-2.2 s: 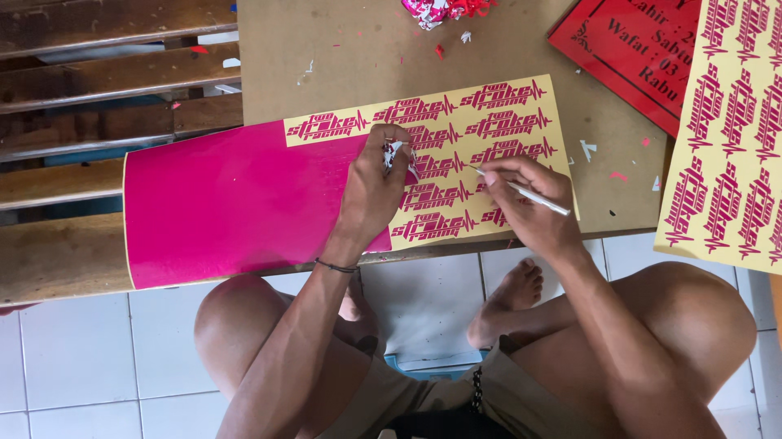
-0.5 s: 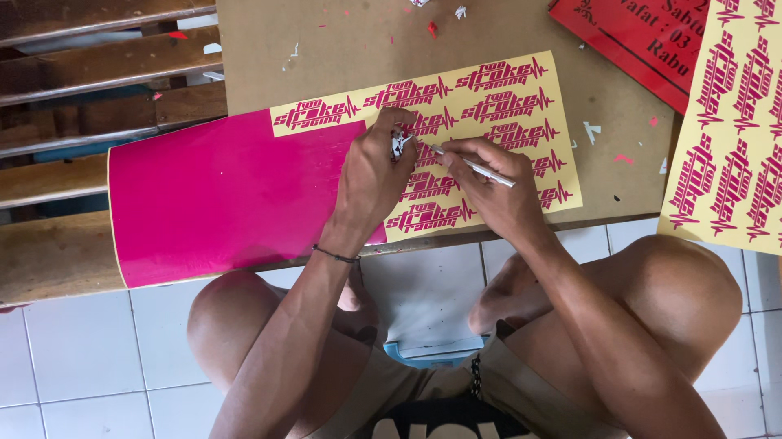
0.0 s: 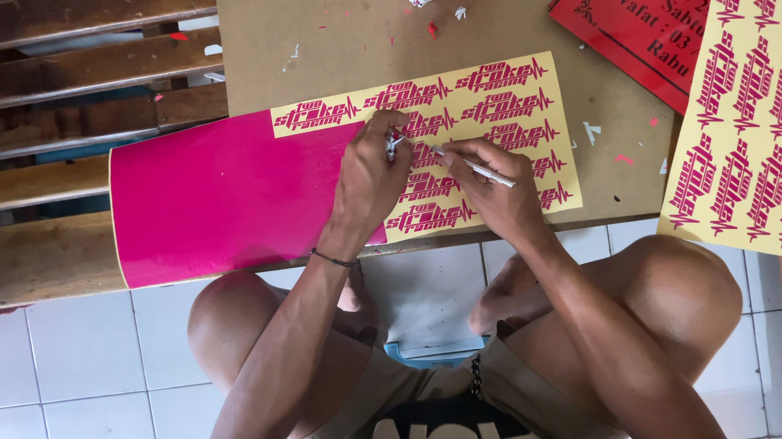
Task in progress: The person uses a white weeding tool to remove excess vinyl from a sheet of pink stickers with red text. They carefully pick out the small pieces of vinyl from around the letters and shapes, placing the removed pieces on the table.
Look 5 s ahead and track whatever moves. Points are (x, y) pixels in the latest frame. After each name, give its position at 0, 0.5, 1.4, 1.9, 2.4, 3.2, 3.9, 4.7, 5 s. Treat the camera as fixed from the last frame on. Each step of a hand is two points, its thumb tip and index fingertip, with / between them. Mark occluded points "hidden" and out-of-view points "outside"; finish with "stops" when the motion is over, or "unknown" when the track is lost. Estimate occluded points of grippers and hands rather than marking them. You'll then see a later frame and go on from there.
small crumpled wad of pink and white vinyl scraps: (395, 145) (383, 151) (397, 160) (397, 160) (399, 162) (388, 162) (378, 157) (377, 152) (383, 141)
left hand: (401, 144)/(406, 124) (386, 148)/(397, 132) (406, 157)/(425, 144) (404, 156)/(420, 135) (406, 161)/(423, 136) (373, 149)/(381, 149) (393, 168)/(385, 150) (369, 139)/(375, 141) (367, 126)/(376, 130)

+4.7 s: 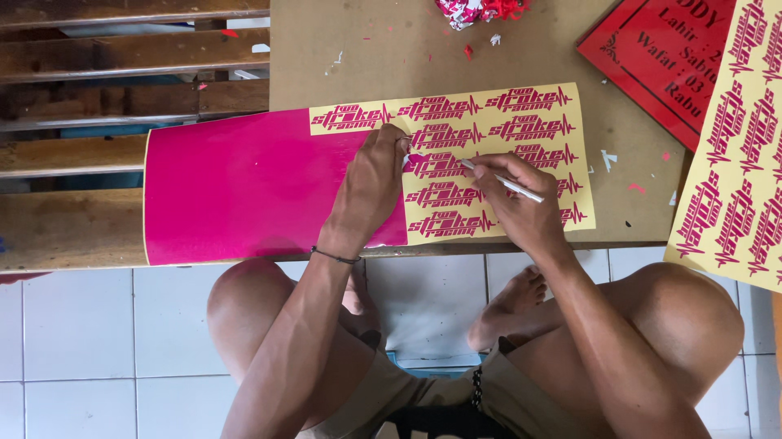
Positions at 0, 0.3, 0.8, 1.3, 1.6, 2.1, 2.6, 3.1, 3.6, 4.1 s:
white weeding tool: (502, 179) (502, 181) (501, 181) (501, 181) (500, 181) (502, 181) (501, 181) (502, 181) (509, 180) (525, 178)
small crumpled wad of pink and white vinyl scraps: (406, 159) (412, 149) (402, 143) (400, 148) (405, 146) (394, 148) (399, 155) (408, 154) (396, 137) (392, 140)
left hand: (401, 145)/(405, 148) (400, 133)/(406, 138) (417, 133)/(413, 147) (403, 166)/(408, 137) (407, 161)/(419, 132) (399, 156)/(403, 135) (401, 164)/(409, 148) (416, 161)/(425, 146) (405, 151)/(424, 142) (425, 146)/(416, 140)
right hand: (478, 175)/(470, 164) (478, 176)/(472, 166) (479, 177)/(470, 166) (476, 176)/(469, 164) (477, 175)/(470, 164) (476, 178)/(467, 166) (475, 177)/(468, 166) (477, 176)/(469, 167) (485, 174)/(477, 162) (500, 167)/(491, 155)

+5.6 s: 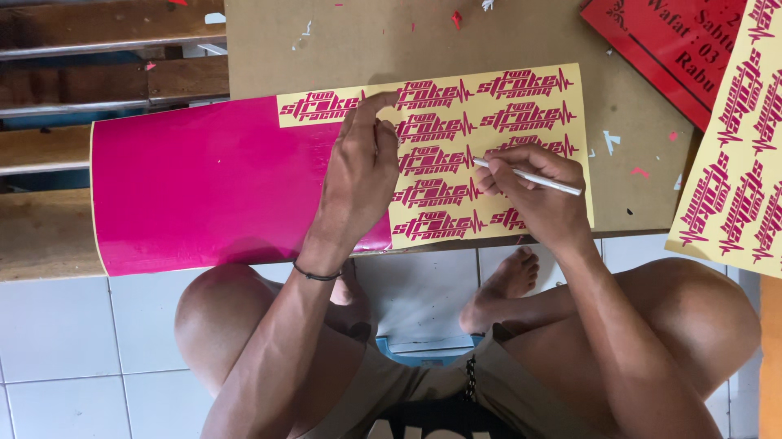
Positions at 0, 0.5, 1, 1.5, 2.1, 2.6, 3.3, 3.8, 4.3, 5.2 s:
white weeding tool: (525, 176) (509, 181) (490, 184) (502, 192) (538, 196) (533, 198) (533, 198) (533, 199) (501, 199) (544, 201)
small crumpled wad of pink and white vinyl scraps: hidden (382, 139) (370, 149) (395, 160) (394, 152) (397, 174) (396, 173) (397, 170) (400, 166) (417, 175)
left hand: (378, 132)/(396, 105) (398, 135)/(380, 91) (379, 147)/(394, 130) (400, 173)/(414, 144) (400, 159)/(418, 149) (408, 176)/(409, 162) (404, 172)/(409, 158) (402, 174)/(407, 160) (396, 176)/(406, 162) (414, 175)/(441, 167)
right hand: (495, 170)/(486, 161) (473, 172)/(467, 166) (461, 183)/(452, 173) (467, 189)/(455, 178) (505, 197)/(496, 189) (498, 204)/(490, 194) (499, 202)/(491, 195) (497, 204)/(489, 197) (473, 203)/(462, 193) (497, 203)/(498, 200)

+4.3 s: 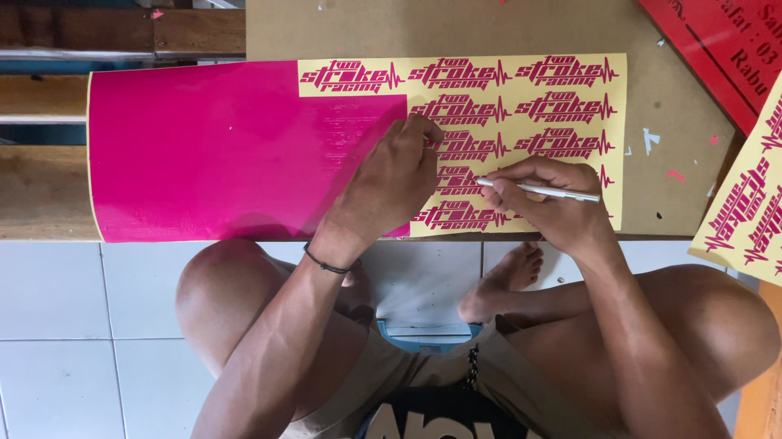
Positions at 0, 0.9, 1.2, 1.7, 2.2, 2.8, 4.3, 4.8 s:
white weeding tool: (536, 189) (584, 196) (571, 202) (570, 196) (540, 206) (538, 201) (573, 195) (546, 199)
small crumpled wad of pink and white vinyl scraps: (430, 143) (449, 155) (438, 164) (434, 163) (434, 162) (434, 163) (455, 175) (435, 167)
left hand: (425, 153)/(437, 139) (447, 155)/(475, 147) (458, 168)/(453, 165) (450, 169)/(454, 155) (455, 165)/(457, 153) (453, 167)/(458, 157) (462, 167)/(474, 162) (454, 176)/(455, 158)
right hand: (504, 190)/(495, 178) (533, 193)/(532, 189) (522, 206)/(525, 207) (529, 210)/(525, 208) (501, 219)/(493, 214) (500, 214)/(490, 211) (522, 201)/(515, 191) (504, 210)/(491, 203)

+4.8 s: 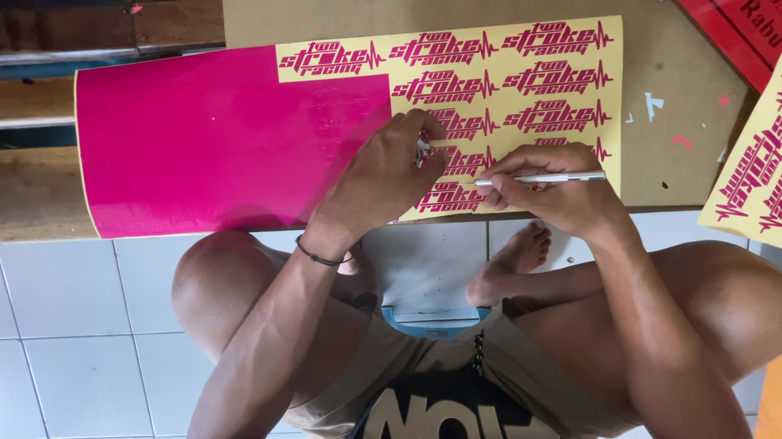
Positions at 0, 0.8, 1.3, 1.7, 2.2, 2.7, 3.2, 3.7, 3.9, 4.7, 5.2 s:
white weeding tool: (539, 178) (543, 179) (520, 199) (514, 197) (531, 187) (548, 176) (556, 179) (515, 179) (513, 179) (564, 148) (515, 157)
small crumpled wad of pink and white vinyl scraps: (422, 150) (447, 158) (415, 127) (419, 141) (421, 143) (439, 150) (410, 121) (407, 130) (406, 132) (412, 120) (411, 120)
left hand: (441, 159)/(443, 140) (456, 162)/(478, 149) (427, 130)/(454, 117) (430, 141)/(447, 123) (441, 140)/(451, 129) (464, 162)/(477, 144) (429, 130)/(447, 106) (421, 134)/(432, 111) (419, 137)/(435, 120) (423, 131)/(436, 100) (413, 130)/(430, 97)
right hand: (495, 192)/(482, 185) (501, 187)/(489, 177) (474, 214)/(464, 204) (475, 212)/(463, 206) (483, 199)/(472, 191) (498, 174)/(487, 165) (504, 179)/(489, 166) (463, 184)/(457, 177) (467, 187)/(455, 178) (513, 143)/(503, 126) (470, 161)/(457, 147)

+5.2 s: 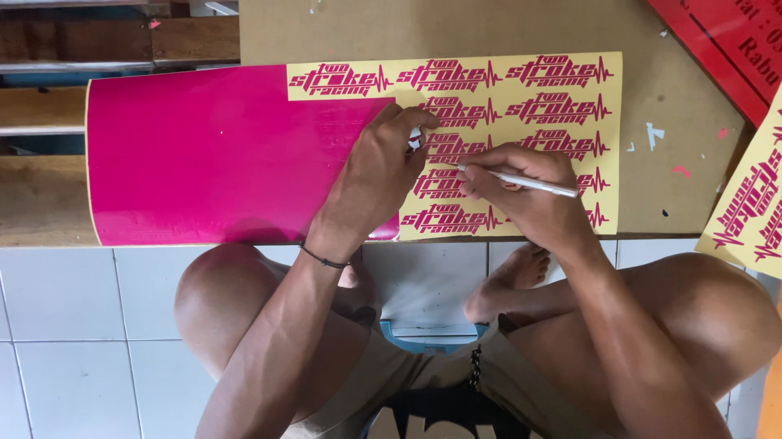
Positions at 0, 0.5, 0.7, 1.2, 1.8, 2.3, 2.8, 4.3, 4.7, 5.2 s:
white weeding tool: (516, 179) (510, 176) (511, 178) (533, 159) (533, 160) (530, 160) (531, 161) (538, 149) (540, 131) (624, 159)
small crumpled wad of pink and white vinyl scraps: (415, 139) (417, 140) (415, 139) (419, 140) (419, 140) (418, 139) (420, 140) (387, 118) (369, 101) (307, 99)
left hand: (417, 149)/(434, 118) (416, 150)/(435, 120) (413, 150)/(434, 120) (414, 150)/(434, 121) (416, 153)/(436, 121) (417, 152)/(436, 122) (418, 151)/(437, 121) (393, 134)/(401, 97) (391, 104)/(387, 69) (319, 98)/(315, 46)
right hand: (471, 182)/(460, 168) (463, 182)/(456, 168) (469, 177)/(459, 164) (488, 155)/(480, 140) (487, 154)/(478, 140) (485, 158)/(476, 144) (484, 160)/(476, 144) (487, 141)/(483, 127) (503, 112)/(492, 104) (596, 123)/(574, 111)

